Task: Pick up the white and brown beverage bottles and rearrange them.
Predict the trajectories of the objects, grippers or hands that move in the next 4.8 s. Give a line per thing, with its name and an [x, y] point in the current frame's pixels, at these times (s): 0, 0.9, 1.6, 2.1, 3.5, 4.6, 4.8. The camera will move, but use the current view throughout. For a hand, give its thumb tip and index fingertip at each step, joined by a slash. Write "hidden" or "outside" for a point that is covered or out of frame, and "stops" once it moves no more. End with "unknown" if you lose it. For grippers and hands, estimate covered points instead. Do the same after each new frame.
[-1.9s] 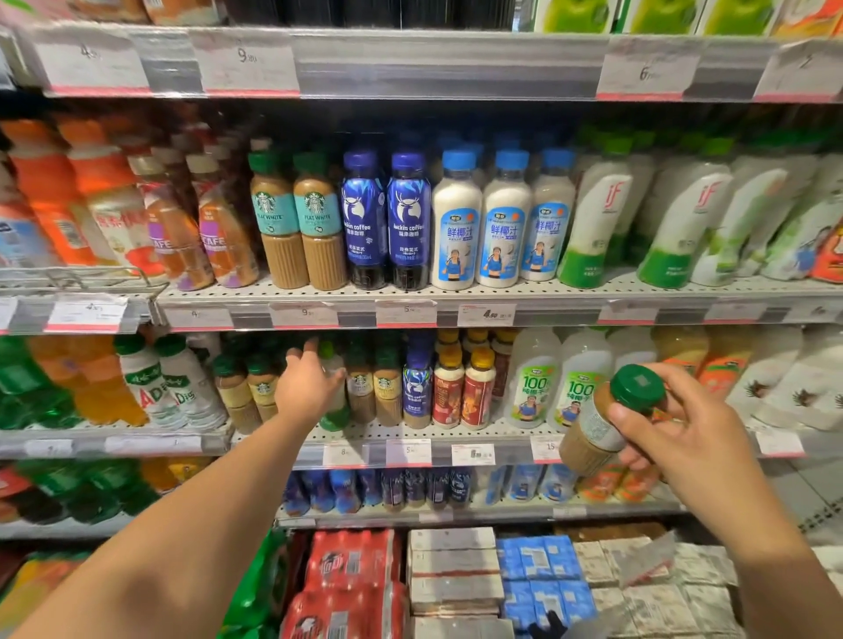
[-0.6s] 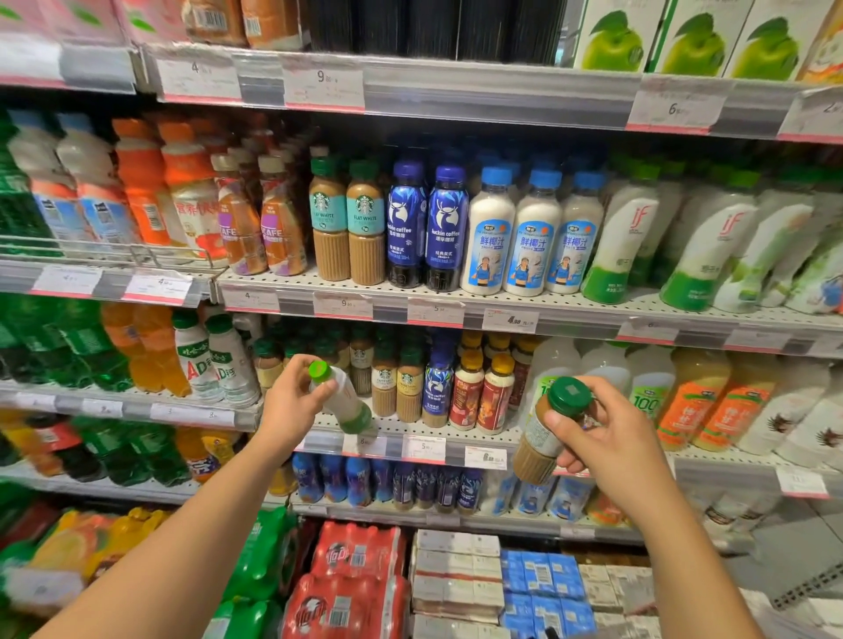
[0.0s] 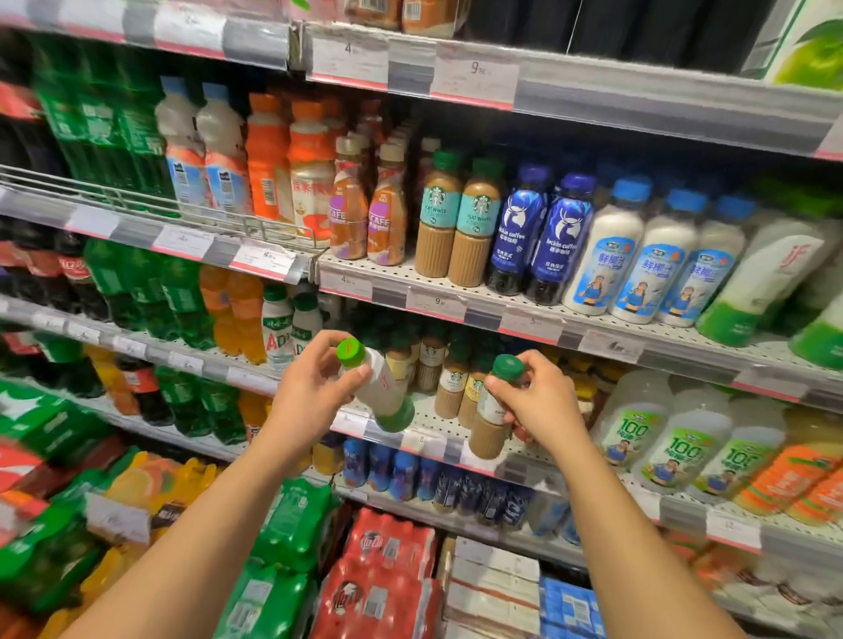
white coconut water bottle with green cap and base: [378, 387] [305, 425] [313, 429] [397, 410] [820, 342] [817, 291] [810, 288]
brown Starbucks coffee bottle with white label: [495, 407] [425, 379] [424, 378] [422, 389] stops
left hand: [368, 365]/[362, 353] [284, 405]/[276, 386] [299, 407]/[292, 389] [403, 390]/[390, 362] outside outside outside
right hand: [486, 378]/[506, 375] [410, 349]/[440, 355] [418, 348]/[440, 349] [490, 413]/[494, 406] [793, 443]/[842, 372] stops

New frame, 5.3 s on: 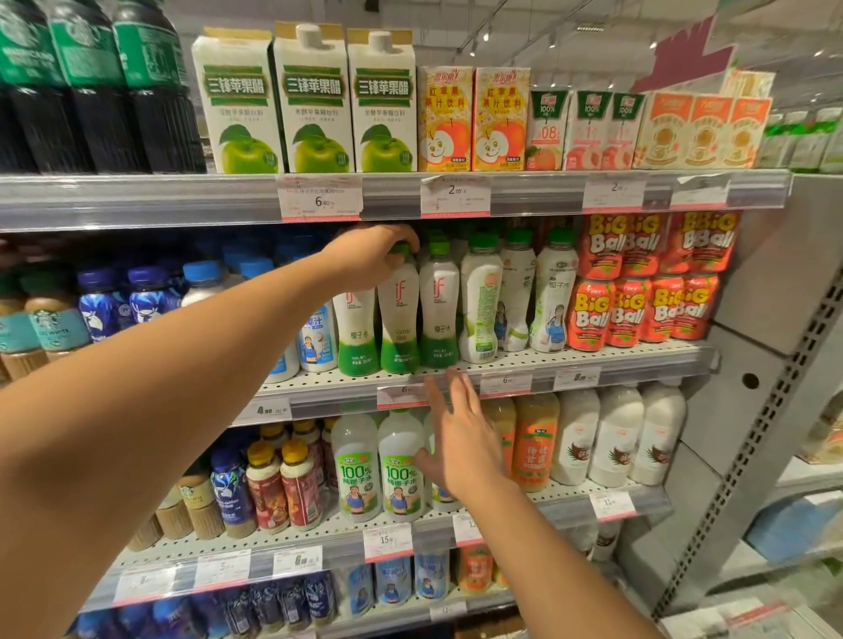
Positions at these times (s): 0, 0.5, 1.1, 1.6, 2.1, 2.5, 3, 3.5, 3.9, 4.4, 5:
white coconut water bottle with green cap and base: [399, 307] [398, 308] [397, 306] [397, 307] [393, 332] stops
left hand: [400, 255]/[415, 247] [400, 253]/[413, 244] [398, 253]/[410, 247] [386, 274]/[402, 230] [161, 425]/[173, 410] [4, 521]/[14, 514] [28, 492]/[41, 464] [81, 480]/[85, 450] [75, 489]/[89, 460] [107, 484]/[127, 444] [106, 487]/[125, 452]
right hand: [415, 446]/[431, 372] [414, 446]/[430, 370] [413, 445]/[431, 369] [417, 449]/[436, 379] [411, 450]/[429, 382] [247, 498]/[249, 489] [159, 471]/[175, 454] [141, 475]/[175, 444] [141, 480]/[170, 446] [175, 478]/[185, 459] [144, 489]/[172, 460]

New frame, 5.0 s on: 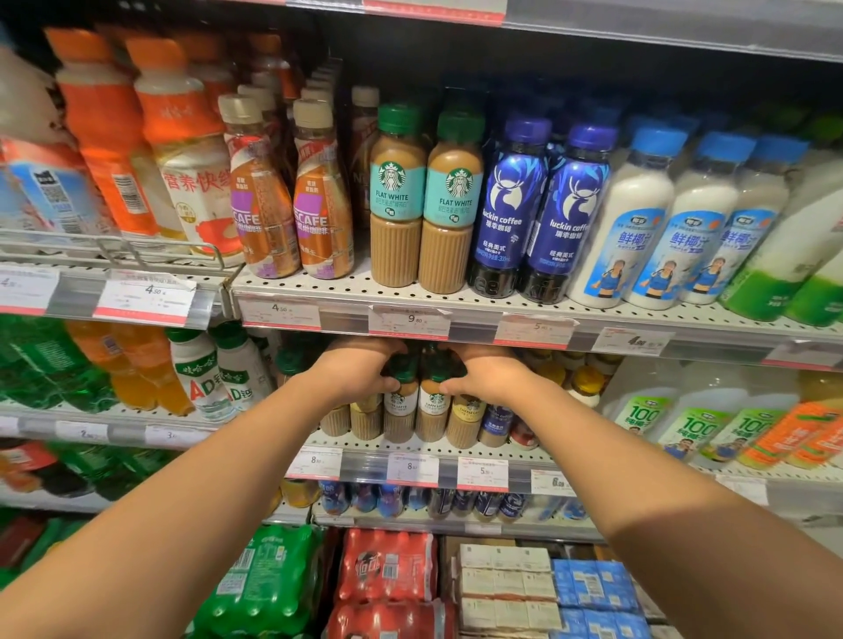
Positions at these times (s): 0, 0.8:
left hand: [399, 380]/[405, 345] [380, 366]/[388, 348]

